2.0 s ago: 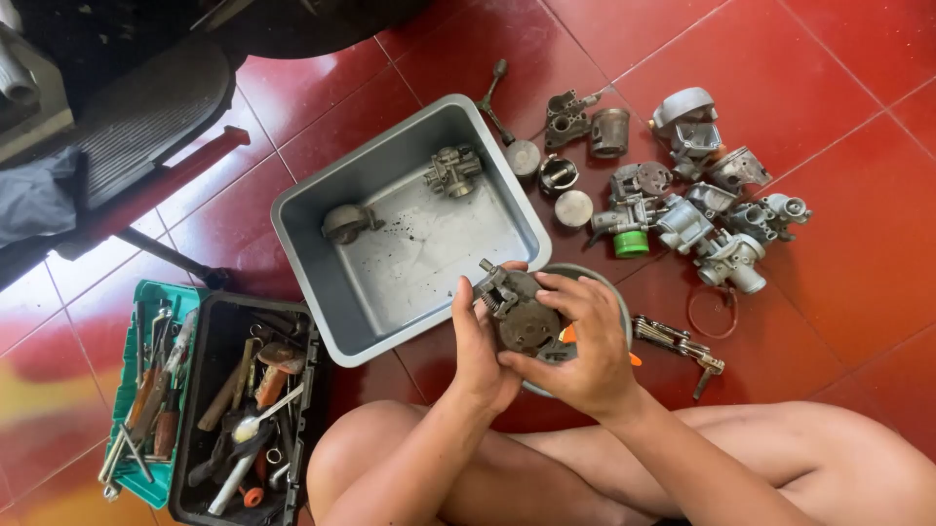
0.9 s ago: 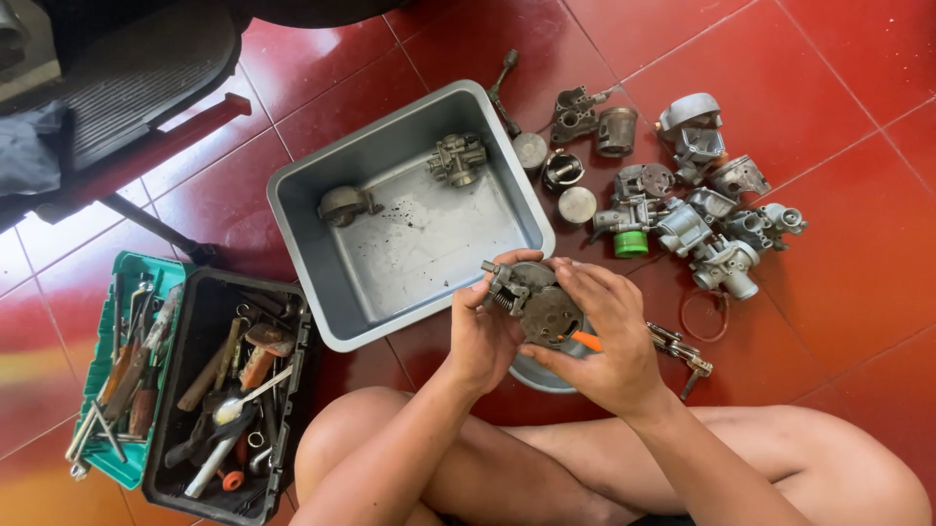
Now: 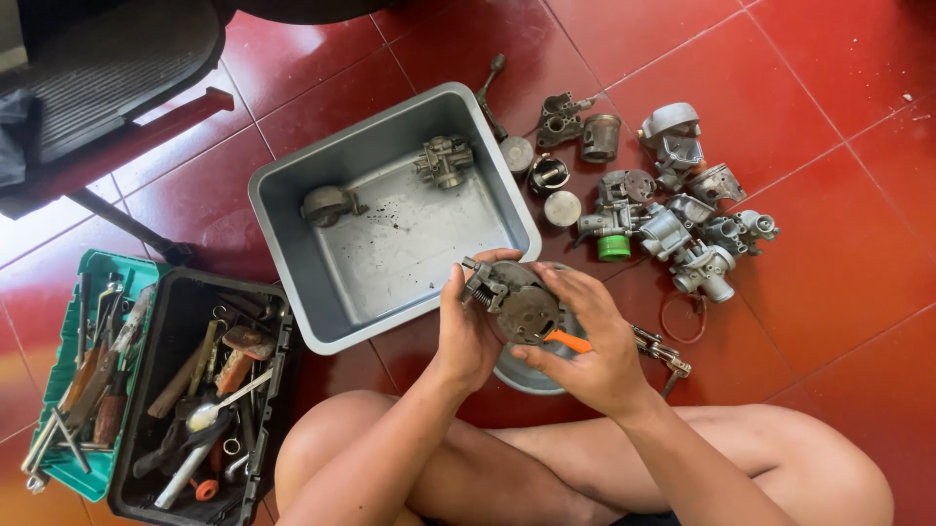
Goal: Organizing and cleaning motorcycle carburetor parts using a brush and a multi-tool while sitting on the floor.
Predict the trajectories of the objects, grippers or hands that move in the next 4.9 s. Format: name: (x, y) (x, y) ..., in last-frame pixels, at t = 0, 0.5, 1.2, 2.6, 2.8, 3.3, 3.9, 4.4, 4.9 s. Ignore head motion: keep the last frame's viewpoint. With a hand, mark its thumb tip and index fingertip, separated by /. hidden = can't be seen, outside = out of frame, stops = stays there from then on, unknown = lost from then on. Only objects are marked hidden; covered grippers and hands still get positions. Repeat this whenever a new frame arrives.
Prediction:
dark round-topped carburetor part: (516, 302) (517, 293) (509, 295) (537, 277) (514, 268) (513, 287) (525, 271) (541, 273) (558, 303)
left hand: (450, 266)/(510, 249) (463, 287)/(498, 244) (437, 266)/(495, 229) (520, 262)/(533, 247) (492, 246)/(505, 225) (453, 247)/(520, 239) (496, 255)/(511, 227) (526, 299)/(538, 250) (537, 319)/(559, 287)
right hand: (507, 349)/(542, 273) (530, 315)/(548, 272) (539, 327)/(543, 289) (562, 311)/(564, 260) (553, 329)/(559, 267) (544, 342)/(543, 289) (527, 330)/(552, 265) (545, 309)/(547, 283) (563, 335)/(591, 299)

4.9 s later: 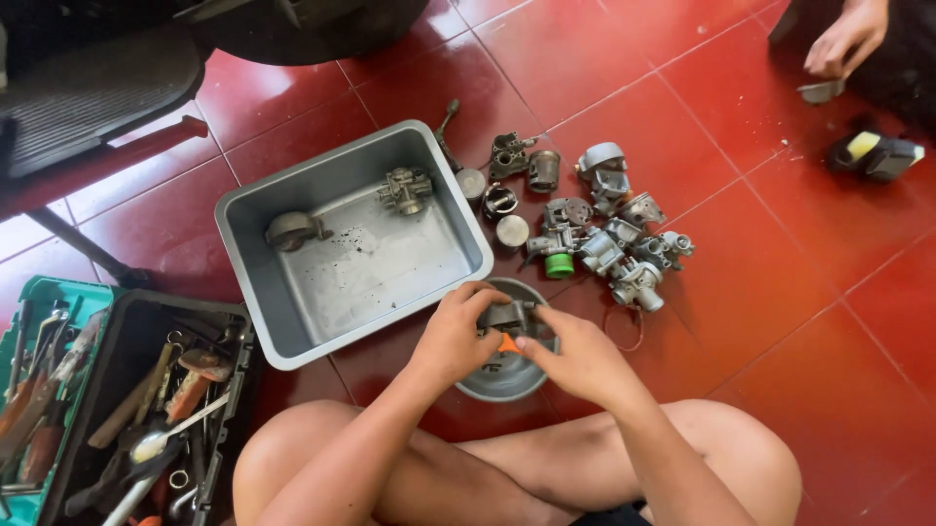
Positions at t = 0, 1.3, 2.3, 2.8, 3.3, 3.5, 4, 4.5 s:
dark round-topped carburetor part: (507, 317) (506, 329) (511, 332) (514, 318) (498, 314) (502, 315) (483, 330) (510, 318)
left hand: (490, 332)/(508, 303) (496, 343)/(497, 316) (505, 352)/(507, 317) (503, 330)/(510, 298) (485, 303)/(498, 269) (480, 303)/(497, 271) (425, 281)/(491, 273) (473, 286)/(504, 271)
right hand: (514, 344)/(536, 314) (512, 359)/(520, 352) (506, 358)/(511, 348) (512, 347)/(521, 324) (518, 347)/(520, 319) (523, 350)/(529, 319) (500, 371)/(533, 320) (498, 362)/(531, 311)

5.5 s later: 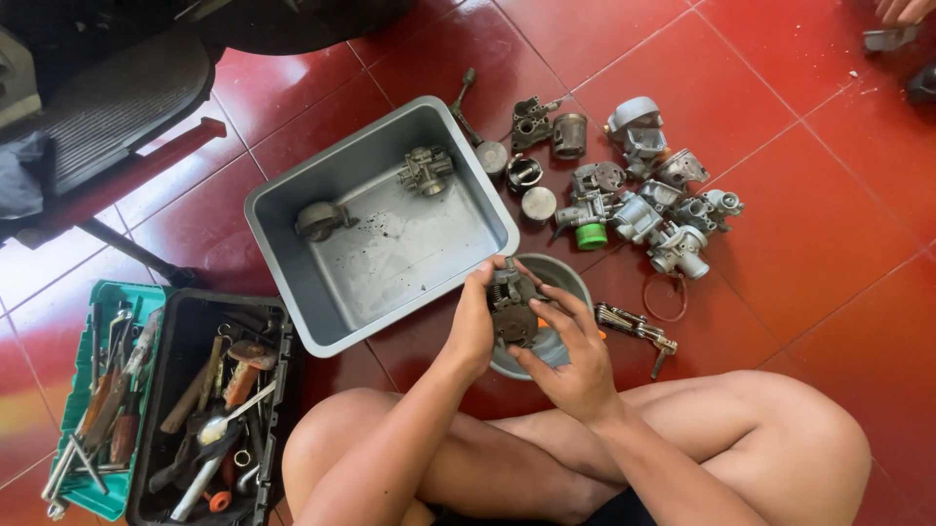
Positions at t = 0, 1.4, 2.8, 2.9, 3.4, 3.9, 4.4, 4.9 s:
dark round-topped carburetor part: (510, 307) (537, 311) (495, 303) (499, 297) (517, 296) (417, 250) (332, 221) (339, 238)
left hand: (490, 260)/(520, 264) (531, 286)/(545, 285) (471, 258)/(503, 260) (475, 255)/(497, 256) (510, 269)/(520, 261) (417, 263)/(416, 234) (340, 240)/(347, 223) (365, 247)/(351, 223)
right hand: (510, 346)/(531, 300) (549, 308)/(553, 299) (568, 313)/(555, 290) (553, 320)/(554, 285) (526, 331)/(567, 274) (518, 355)/(519, 320) (515, 342)/(516, 316) (513, 339)/(516, 313)

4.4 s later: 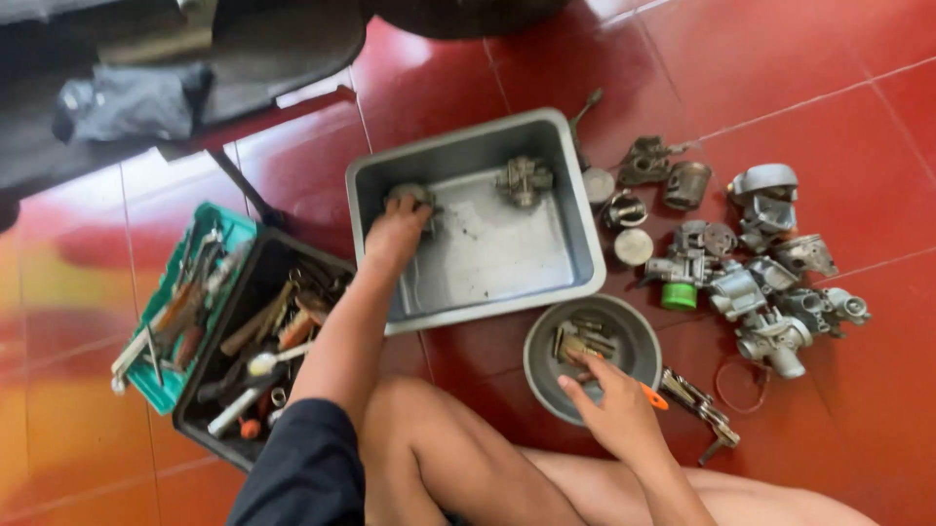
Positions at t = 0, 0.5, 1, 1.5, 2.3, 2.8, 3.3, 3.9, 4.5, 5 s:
dark round-topped carburetor part: (411, 207) (415, 227) stops
orange-handled brush: (607, 371) (607, 371) (618, 353) (606, 346) (613, 355) (609, 353) (692, 334) (619, 337) (599, 352) (604, 366)
left hand: (413, 227)/(424, 212) (437, 241)/(429, 214) (572, 330)/(581, 315) (616, 333)/(610, 299) (603, 340)/(611, 313) (603, 320)/(613, 296) (595, 329)/(613, 300) (584, 360)/(603, 303) (578, 358)/(557, 348) (567, 377)/(560, 353)
right hand: (566, 384)/(573, 356) (565, 379)/(573, 352) (632, 376)/(633, 343) (623, 355)/(618, 335) (592, 378)/(598, 338) (592, 373)/(598, 347) (666, 362)/(670, 339) (633, 360)/(631, 339) (649, 355)/(657, 344) (622, 383)/(657, 329)

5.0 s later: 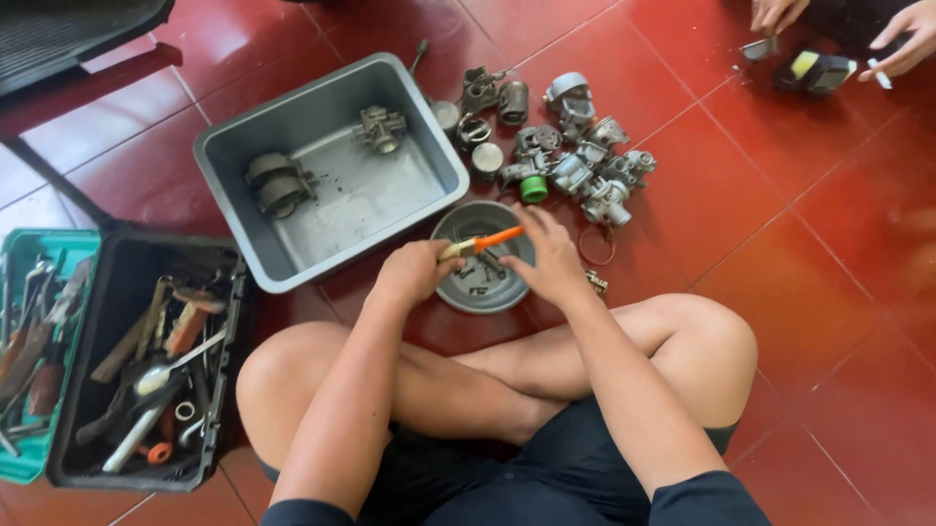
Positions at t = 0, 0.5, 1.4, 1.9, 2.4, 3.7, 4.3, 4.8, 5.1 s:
orange-handled brush: (483, 243) (544, 197) (544, 197) (544, 197) (544, 197) (551, 157) (533, 151) (563, 144) (536, 152)
gray carburetor body: (570, 174) (563, 174) (537, 191) (450, 192) (437, 175) (440, 174) (441, 173) (414, 181) (410, 175)
left hand: (459, 267)/(449, 256) (476, 264)/(468, 243) (506, 234)/(480, 167) (418, 174)/(466, 192) (423, 176)/(420, 163) (470, 195)/(429, 152) (468, 202)/(429, 147) (373, 169)/(438, 167) (367, 167)/(444, 170)
right hand: (503, 259)/(515, 205) (564, 202)/(580, 170) (558, 178)/(541, 163) (529, 197)/(520, 193) (495, 245)/(491, 227) (558, 183)/(565, 175) (570, 204)/(571, 178) (579, 193)/(597, 185) (591, 179)/(562, 170)

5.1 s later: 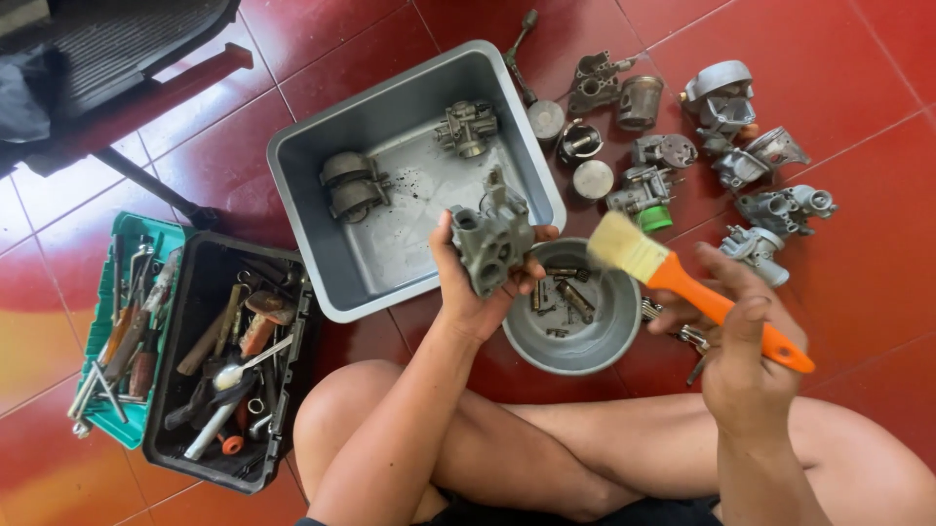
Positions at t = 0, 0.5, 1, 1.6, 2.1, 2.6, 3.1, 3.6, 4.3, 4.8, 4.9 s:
orange-handled brush: (679, 281) (673, 324) (685, 287) (760, 281) (748, 232) (668, 295) (627, 305) (655, 291) (657, 303) (651, 309) (649, 310)
gray carburetor body: (491, 237) (579, 262) (580, 267) (618, 302) (540, 247) (542, 262) (575, 297) (578, 287) (584, 290) (547, 268) (548, 272)
left hand: (440, 214)/(537, 218) (578, 295)/(583, 219) (583, 288)/(584, 226) (588, 297)/(619, 297) (502, 229)/(539, 206) (569, 317)/(547, 209) (586, 345)/(585, 264) (593, 330)/(583, 229) (602, 347)/(596, 236) (483, 242)/(562, 217) (487, 237)/(562, 220)
right hand: (755, 305)/(706, 255) (672, 313)/(674, 313) (693, 290)/(696, 278) (796, 262)/(770, 274) (765, 244)/(756, 217) (681, 270)/(659, 265) (589, 308)/(596, 272) (622, 303)/(630, 233) (667, 279)/(617, 239) (610, 294)/(600, 264) (605, 294)/(597, 265)

